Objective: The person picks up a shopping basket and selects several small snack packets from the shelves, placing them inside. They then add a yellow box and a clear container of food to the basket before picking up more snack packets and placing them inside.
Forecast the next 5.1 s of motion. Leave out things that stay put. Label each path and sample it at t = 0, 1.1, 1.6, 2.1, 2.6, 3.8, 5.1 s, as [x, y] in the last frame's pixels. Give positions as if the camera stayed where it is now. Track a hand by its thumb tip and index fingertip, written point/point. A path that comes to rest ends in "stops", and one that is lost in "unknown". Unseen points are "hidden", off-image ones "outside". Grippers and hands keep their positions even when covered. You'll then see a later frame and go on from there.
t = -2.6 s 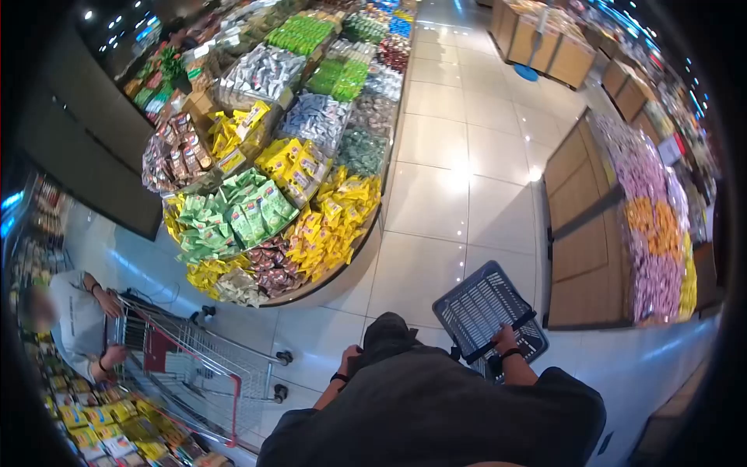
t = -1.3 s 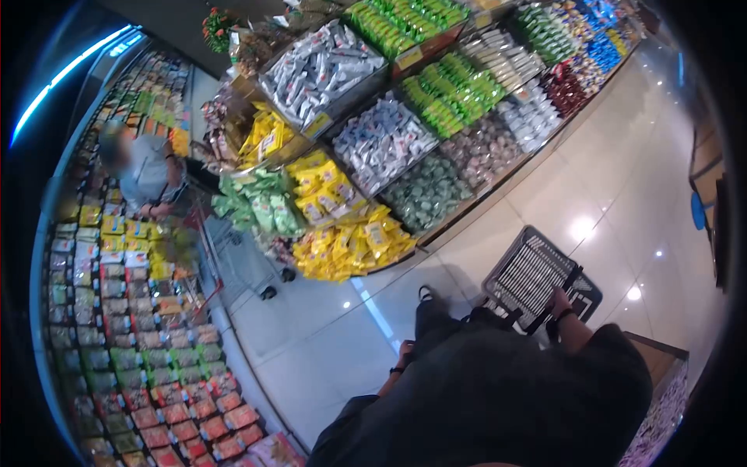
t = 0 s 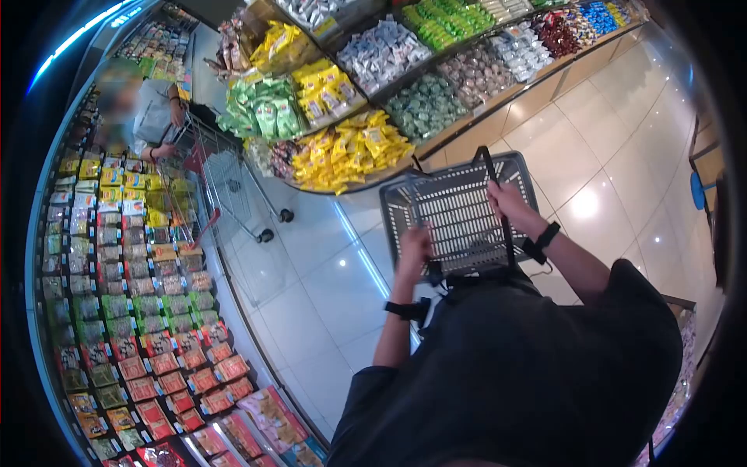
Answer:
dark gray shopping basket: [458, 217] [444, 246] [445, 246] [445, 249] [442, 251] [458, 243] [442, 250]
left hand: [425, 226]/[430, 229] [376, 279]/[379, 299] [377, 285]/[378, 306] [378, 290]/[379, 309] [383, 299]/[385, 318] [383, 285]/[377, 267] [373, 284]/[381, 286]
right hand: [489, 181]/[489, 198] [517, 227]/[529, 240] [515, 232]/[528, 245] [515, 238]/[529, 250] [507, 240]/[520, 251] [531, 234]/[536, 249] [503, 203]/[511, 206]

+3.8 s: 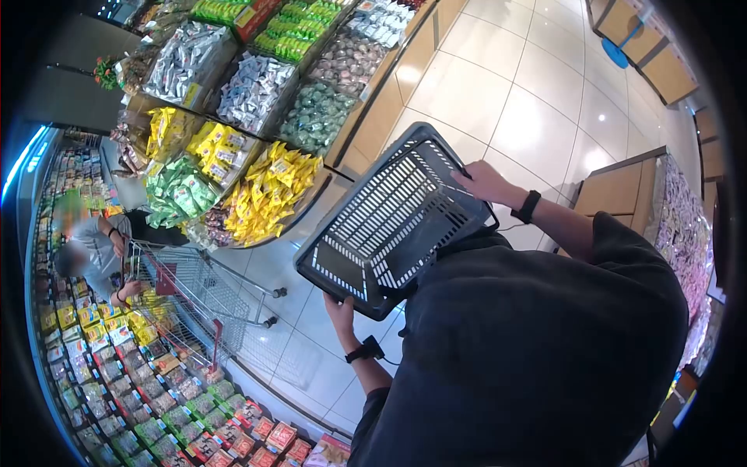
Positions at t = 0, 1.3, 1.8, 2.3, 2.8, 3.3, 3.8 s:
dark gray shopping basket: [391, 222] [383, 236] [414, 197] [403, 106] [401, 70] [367, 34] [353, 31]
left hand: [348, 296]/[336, 283] [338, 299]/[348, 298] [348, 253]/[357, 254] [331, 167]/[337, 178] [331, 133]/[338, 146] [313, 88]/[314, 99] [308, 80]/[314, 90]
right hand: [454, 175]/[468, 186] [417, 162]/[427, 162] [471, 145]/[478, 143] [465, 62]/[470, 60] [459, 35]/[467, 34] [418, 1]/outside outside

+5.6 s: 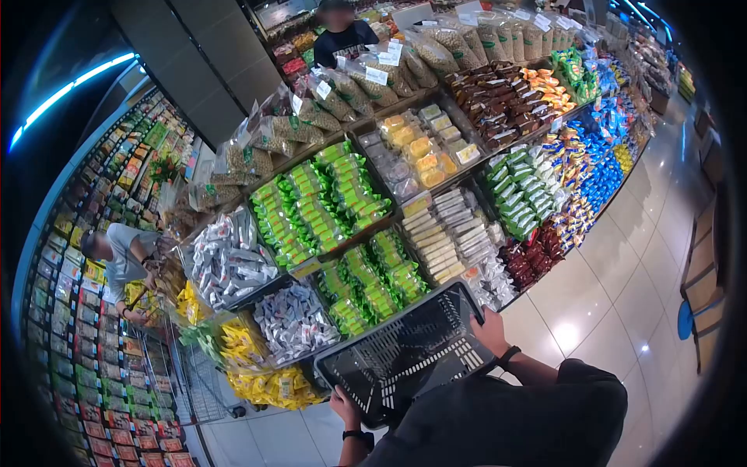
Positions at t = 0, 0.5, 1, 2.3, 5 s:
dark gray shopping basket: [409, 353] [409, 353] [408, 353] [408, 353] [429, 345]
left hand: [338, 386]/[343, 397] [337, 386]/[343, 398] [337, 386]/[342, 398] [338, 387]/[343, 397] [338, 361]/[342, 370]

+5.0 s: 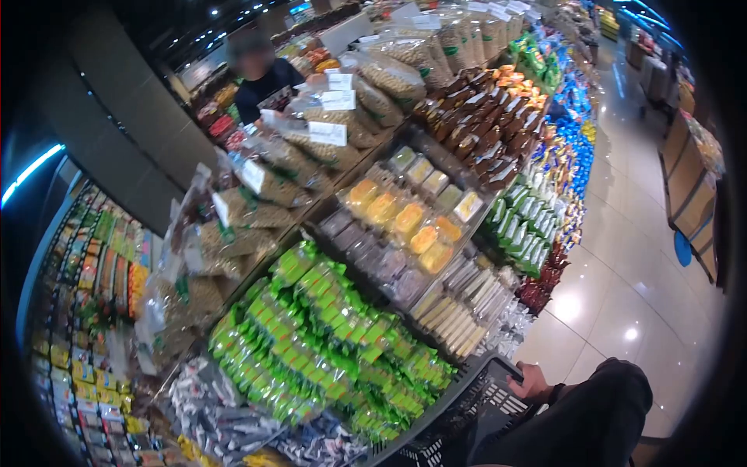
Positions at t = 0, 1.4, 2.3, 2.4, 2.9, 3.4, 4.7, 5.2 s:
dark gray shopping basket: [473, 423] [451, 437] [450, 435] [449, 435] [451, 440] [456, 452] outside outside
right hand: [509, 381]/[517, 377] [512, 381]/[518, 370] [519, 399]/[500, 377] [536, 409]/[510, 398] [506, 382]/[513, 354] [514, 389]/[516, 381] [457, 431]/[461, 419] outside/[274, 460]

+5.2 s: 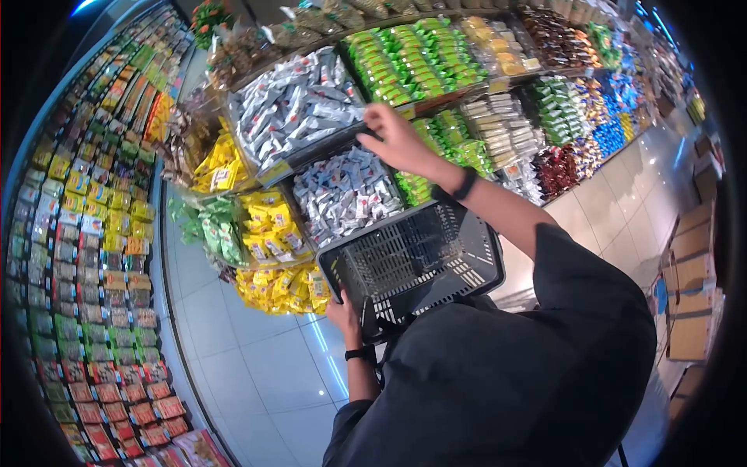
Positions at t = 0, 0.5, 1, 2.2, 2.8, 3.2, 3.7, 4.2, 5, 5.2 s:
bunch of long silver snack packets: hidden [329, 84] [342, 77] [403, 198] [370, 281] stops
bunch of long silver snack packets: hidden hidden hidden hidden hidden hidden hidden [283, 135] [298, 118] [325, 157]
right hand: [363, 139]/[369, 114] [319, 106]/[329, 88] [333, 88]/[350, 72] [394, 187]/[391, 198] [394, 269]/[397, 258] [355, 195]/[351, 189] [308, 119]/[296, 114] [293, 148]/[289, 136] [303, 128]/[301, 118] [339, 166]/[350, 163]

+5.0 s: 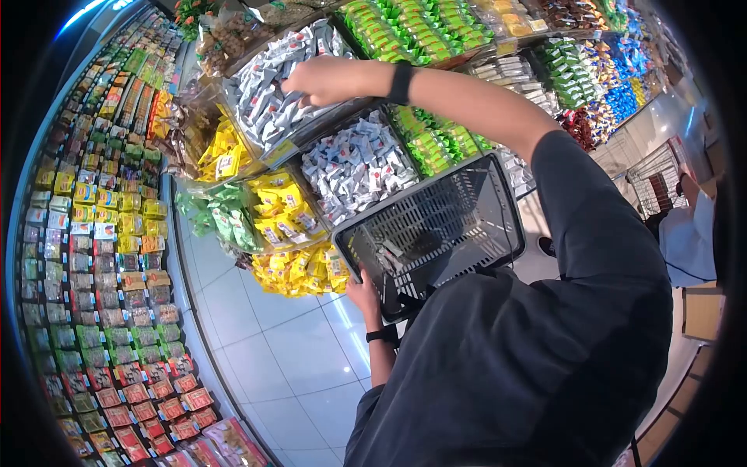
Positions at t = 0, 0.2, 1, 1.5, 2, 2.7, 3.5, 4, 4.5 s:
bunch of long silver snack packets: [296, 93] [330, 131] [413, 242] [404, 245] [411, 245] stops
bunch of small white snack packets: hidden hidden hidden hidden hidden [357, 143] [382, 143] [343, 154] [338, 143]
right hand: [304, 103]/[300, 93] [345, 138]/[357, 134] [418, 246]/[426, 231] [407, 262]/[390, 251] [368, 207]/[364, 197] [369, 161]/[349, 143] [370, 138]/[370, 140] [354, 163]/[332, 158] [352, 156]/[332, 150]

